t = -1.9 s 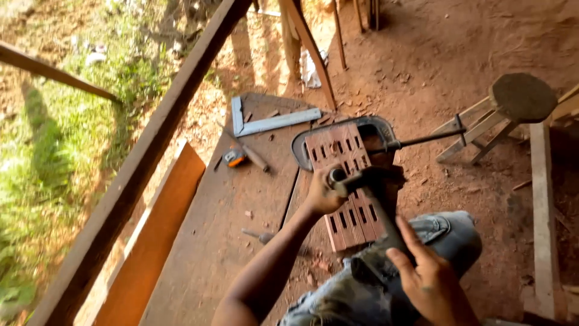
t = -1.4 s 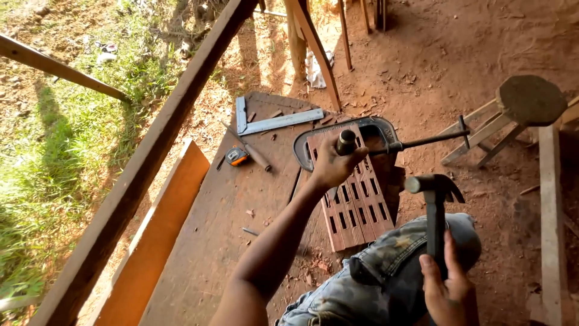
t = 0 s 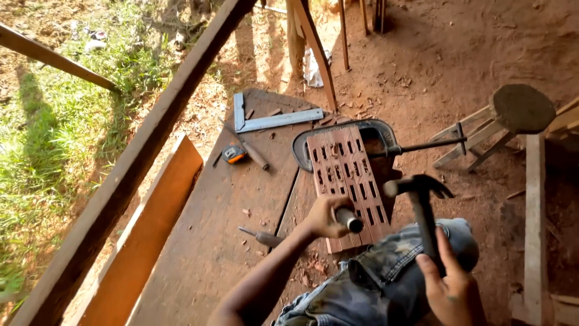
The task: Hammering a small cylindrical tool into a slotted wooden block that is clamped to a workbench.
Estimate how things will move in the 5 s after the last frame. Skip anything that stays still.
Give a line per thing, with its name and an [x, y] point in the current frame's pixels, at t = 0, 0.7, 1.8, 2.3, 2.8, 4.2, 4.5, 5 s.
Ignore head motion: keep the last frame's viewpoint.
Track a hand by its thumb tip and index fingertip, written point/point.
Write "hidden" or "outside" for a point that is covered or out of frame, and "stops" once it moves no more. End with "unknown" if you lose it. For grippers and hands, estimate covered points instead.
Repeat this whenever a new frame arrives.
black claw hammer: [425, 217] [436, 227] [436, 223] [355, 215] [412, 222] [373, 197] [370, 213] [442, 231]
wide flat metal chisel: [346, 218] [311, 184] [326, 185] [315, 178] [305, 172] hidden hidden [271, 205]
left hand: [360, 217]/[349, 213] [331, 189]/[327, 191] [342, 193]/[335, 192] [340, 201]/[332, 200] [324, 174]/[320, 178] [347, 190]/[348, 174] [349, 196]/[342, 199] [296, 190]/[284, 185]
right hand: [422, 262]/[440, 231] [427, 273]/[449, 243] [428, 270]/[451, 241] [372, 256]/[381, 215] [411, 266]/[426, 234] [383, 256]/[392, 212] [382, 260]/[393, 219] [454, 250]/[428, 223]

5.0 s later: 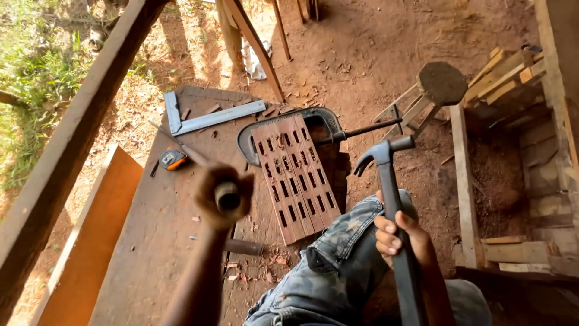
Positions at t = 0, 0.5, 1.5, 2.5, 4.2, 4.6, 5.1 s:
black claw hammer: [392, 199] [397, 199] [394, 193] [393, 197] [334, 208] [384, 187] [380, 184]
wide flat metal chisel: [226, 197] [221, 197] [215, 206] stops
narrow chisel with round wooden handle: [235, 245] [235, 245] [241, 177] [257, 176] [271, 206] [270, 159] [286, 218]
left hand: [251, 178]/[238, 174] [243, 210]/[258, 200] [269, 179]/[255, 155] [283, 178]/[277, 181] [289, 206]/[283, 205] [281, 149]/[284, 159] [323, 264]/[309, 249]
right hand: [403, 215]/[379, 194] [407, 224]/[389, 202] [402, 217]/[385, 196] [402, 223]/[385, 199] [367, 239]/[361, 215] [380, 227]/[396, 195] [375, 226]/[393, 192]

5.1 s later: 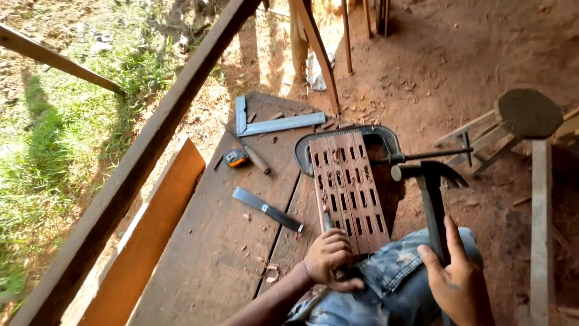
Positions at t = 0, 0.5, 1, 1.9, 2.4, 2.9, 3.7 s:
narrow chisel with round wooden handle: [330, 231] [295, 163] [310, 190] [305, 174] [299, 178] [301, 178] [311, 189]
left hand: [364, 285]/[350, 267] [311, 163]/[299, 143] [325, 185]/[324, 186] [320, 170]/[317, 173] [312, 170]/[309, 173] [315, 170]/[311, 174] [326, 178]/[319, 184]

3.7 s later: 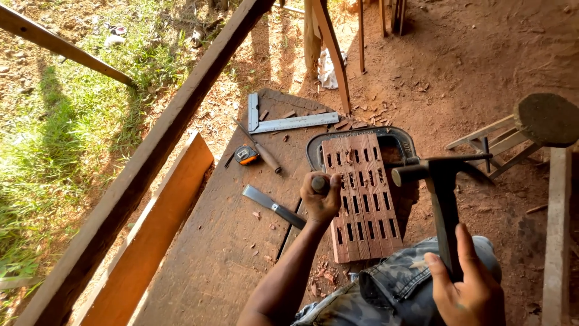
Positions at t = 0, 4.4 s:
black claw hammer: [445, 210] [419, 204]
narrow chisel with round wooden handle: [319, 185] [309, 153]
left hand: [335, 174]/[327, 180] [321, 147]/[317, 147]
right hand: [433, 261]/[463, 230] [414, 250]/[433, 226]

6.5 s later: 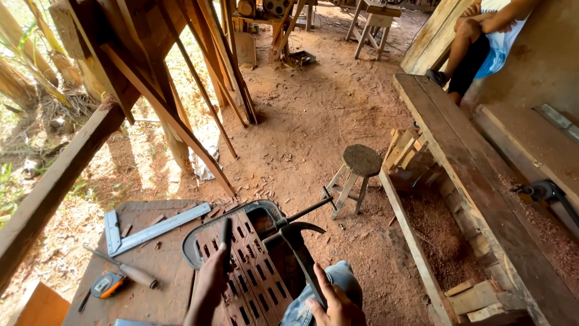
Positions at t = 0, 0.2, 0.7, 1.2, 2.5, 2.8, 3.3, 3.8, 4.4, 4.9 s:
black claw hammer: [305, 259] [306, 257] [300, 258] [298, 259] [297, 260] [297, 260] [297, 260] [301, 266] [315, 259] [347, 250]
narrow chisel with round wooden handle: [226, 246] [208, 242] [221, 272] [216, 276] [217, 278] [218, 278] [217, 280] [221, 290] [203, 246] [282, 258]
left hand: [223, 247]/[231, 253] [216, 252]/[217, 257] [230, 288]/[222, 287] [218, 298]/[216, 292] [219, 299]/[217, 292] [219, 299]/[216, 293] [221, 301]/[215, 291] [225, 305]/[220, 300] [221, 240]/[213, 226] [286, 254]/[278, 255]
right hand: [310, 300]/[318, 266] [310, 300]/[319, 266] [307, 300]/[314, 267] [306, 301]/[313, 268] [306, 304]/[313, 272] [305, 303]/[313, 272] [306, 303]/[314, 271] [313, 305]/[315, 270] [325, 297]/[328, 262] [341, 293]/[358, 259]

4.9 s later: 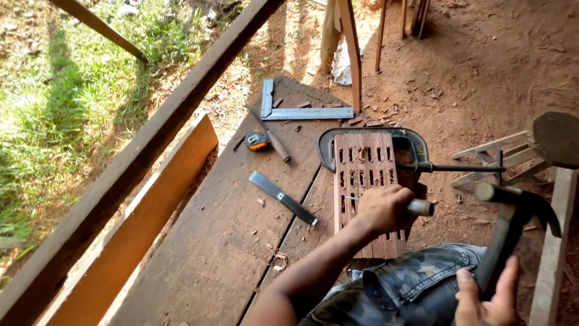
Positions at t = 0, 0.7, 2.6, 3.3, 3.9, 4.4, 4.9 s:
black claw hammer: [502, 243] [507, 249] [444, 251] [494, 239] [490, 240] stops
narrow chisel with round wooden handle: [407, 206] [402, 208] [319, 184] [342, 167] [335, 178] [360, 190] [374, 189]
left hand: [414, 204]/[404, 201] [413, 207]/[403, 199] [338, 186]/[330, 183] [345, 145]/[350, 155] [356, 177]/[349, 184] [377, 198]/[362, 201] [395, 200]/[386, 196]
right hand: [465, 278]/[512, 259] [473, 293]/[522, 271] [420, 288]/[455, 270] [471, 274]/[505, 255] [465, 275]/[501, 255] [467, 278]/[503, 260] [466, 280]/[503, 260]

